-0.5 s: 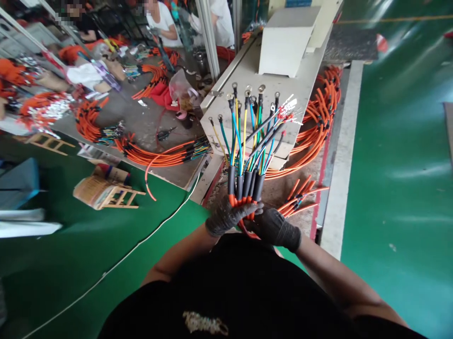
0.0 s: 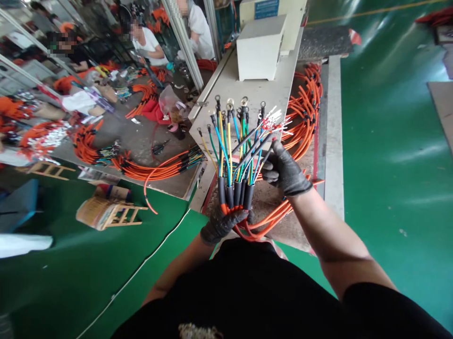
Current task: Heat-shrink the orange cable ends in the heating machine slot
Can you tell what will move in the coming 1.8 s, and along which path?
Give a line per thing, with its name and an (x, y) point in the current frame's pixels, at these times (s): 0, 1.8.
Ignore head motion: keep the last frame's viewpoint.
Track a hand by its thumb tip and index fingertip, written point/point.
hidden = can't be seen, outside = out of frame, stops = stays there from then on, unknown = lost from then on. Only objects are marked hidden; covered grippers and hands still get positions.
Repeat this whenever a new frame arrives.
right hand: (273, 138)/(262, 161) (247, 159)/(257, 165)

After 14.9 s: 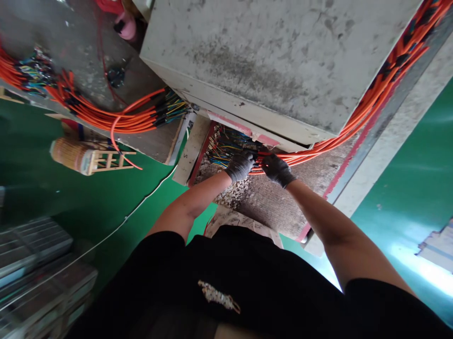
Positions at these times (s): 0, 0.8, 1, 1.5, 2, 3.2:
left hand: (252, 167)/(250, 166) (244, 169)/(245, 168) (244, 168)/(244, 168) (240, 171)/(241, 172) (240, 169)/(241, 171) (166, 173)/(171, 172)
right hand: (261, 165)/(261, 162) (260, 169)/(260, 167) (260, 168)/(261, 166) (257, 174)/(257, 170) (258, 171)/(259, 169) (236, 152)/(241, 152)

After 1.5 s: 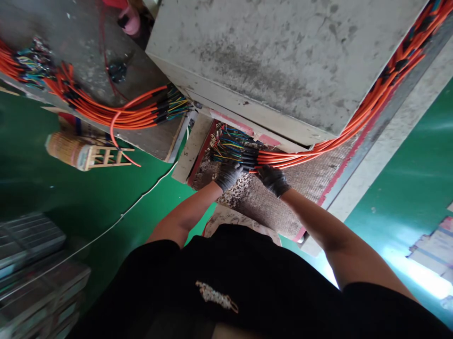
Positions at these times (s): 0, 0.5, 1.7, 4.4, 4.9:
orange cable bundle with black sleeves and ring terminals: (129, 116) (129, 116) (129, 116) hidden outside
left hand: (240, 171)/(241, 172) (241, 169)/(241, 171) (166, 171)/(170, 170) unknown
right hand: (257, 174)/(257, 171) (258, 171)/(259, 169) (237, 152)/(242, 152) (159, 136)/(155, 125) outside

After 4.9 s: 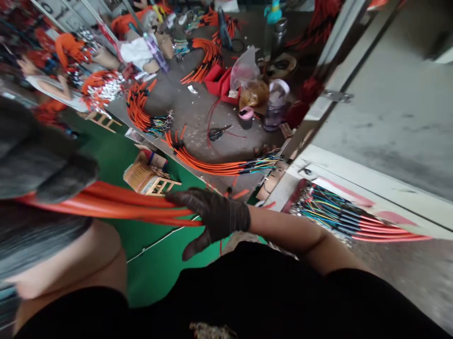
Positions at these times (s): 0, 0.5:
orange cable bundle with black sleeves and ring terminals: (113, 203) outside

